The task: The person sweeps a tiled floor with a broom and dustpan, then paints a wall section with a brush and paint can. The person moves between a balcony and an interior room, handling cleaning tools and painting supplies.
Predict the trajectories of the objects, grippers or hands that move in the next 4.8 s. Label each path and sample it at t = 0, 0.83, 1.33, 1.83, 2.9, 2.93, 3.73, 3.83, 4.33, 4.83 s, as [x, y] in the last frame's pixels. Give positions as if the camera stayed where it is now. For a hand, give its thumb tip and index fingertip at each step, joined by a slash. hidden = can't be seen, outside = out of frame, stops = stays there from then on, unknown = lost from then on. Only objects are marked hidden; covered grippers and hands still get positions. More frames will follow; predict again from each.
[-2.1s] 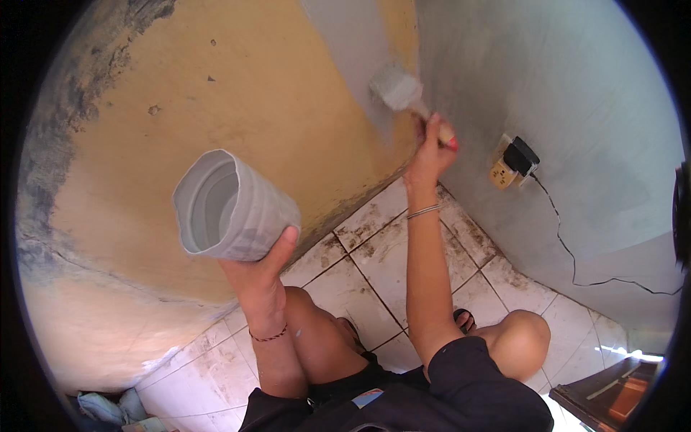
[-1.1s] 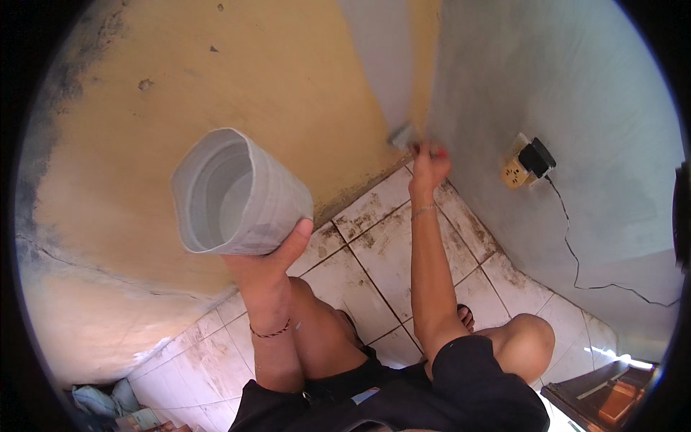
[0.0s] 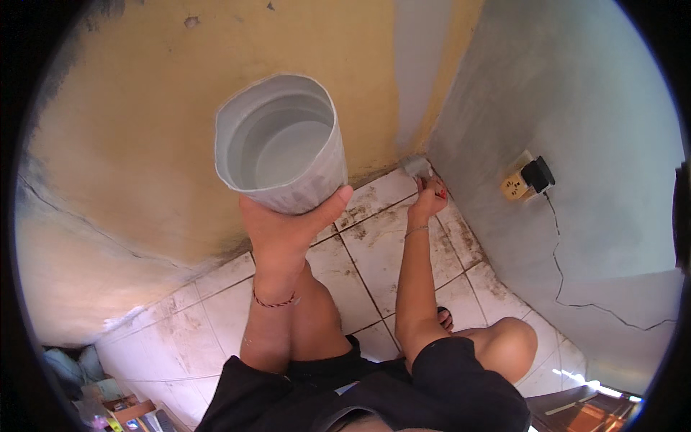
gray plastic paint container: [282, 145] [290, 139] [282, 145] [273, 150] [308, 144] [302, 142] [319, 131] [323, 132] [328, 129] [315, 131]
paintbrush with red-tipped wooden handle: [424, 177] [429, 166] [416, 163] [406, 148] [447, 95] [435, 113] [437, 149] [430, 171] outside [443, 31]
left hand: [344, 189]/[294, 148] [350, 184]/[299, 140] [345, 188]/[294, 142] [342, 189]/[287, 143] [350, 187]/[292, 141] [354, 184]/[294, 137] [355, 170]/[292, 130] [360, 171]/[298, 127] [368, 164]/[309, 123] [355, 161]/[298, 125]
right hand: [433, 170]/[433, 171] [429, 163]/[430, 163] [421, 161]/[422, 161] [421, 139]/[420, 145] [473, 111]/[471, 112] [463, 128]/[463, 129] [447, 149]/[445, 147] [437, 165]/[435, 164] [525, 3]/[518, 4] [479, 26]/[483, 30]

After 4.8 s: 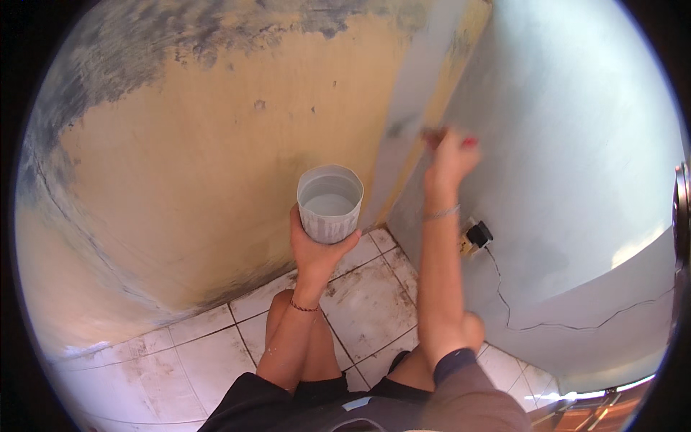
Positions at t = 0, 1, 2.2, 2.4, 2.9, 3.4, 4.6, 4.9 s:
gray plastic paint container: [329, 204] [350, 208] [390, 225] [389, 224] [385, 222] [380, 219] [375, 212] [375, 212]
paintbrush with red-tipped wooden handle: [425, 132] [455, 141] [424, 197] [419, 198] [410, 198] [423, 188] [418, 186] [418, 186]
left hand: [359, 230]/[314, 197] [370, 239]/[324, 199] [405, 249]/[368, 206] unknown
right hand: [452, 129]/[454, 132] [493, 124]/[481, 125] [425, 195]/[434, 179] [419, 200]/[428, 182] [411, 200]/[418, 180] [427, 189]/[440, 169] [431, 188]/[441, 173] [435, 189]/[442, 174]

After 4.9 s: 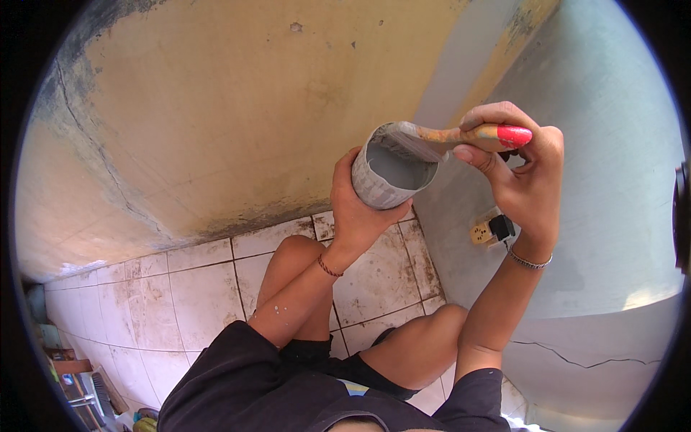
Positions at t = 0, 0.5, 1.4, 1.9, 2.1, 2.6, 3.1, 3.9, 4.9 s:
gray plastic paint container: [393, 166] [390, 164] [386, 161] [386, 161] [384, 165] [381, 166] [377, 158] [381, 161] [463, 111]
paintbrush with red-tipped wooden handle: [443, 138] [429, 142] [417, 141] [430, 139] [431, 142] [429, 135] [411, 135] [445, 142] [548, 119]
left hand: [406, 199]/[364, 150] [403, 196]/[360, 149] [404, 193]/[359, 148] [403, 192]/[356, 148] [401, 196]/[355, 150] [404, 195]/[358, 146] [402, 190]/[356, 144] [404, 190]/[360, 141] [474, 147]/[435, 95]
right hand: [461, 147]/[471, 130] [456, 153]/[456, 139] [440, 153]/[437, 138] [445, 145]/[454, 134] [448, 130]/[458, 116] [450, 115]/[456, 101] [430, 145]/[433, 133] [479, 120]/[478, 126] [567, 131]/[563, 127]

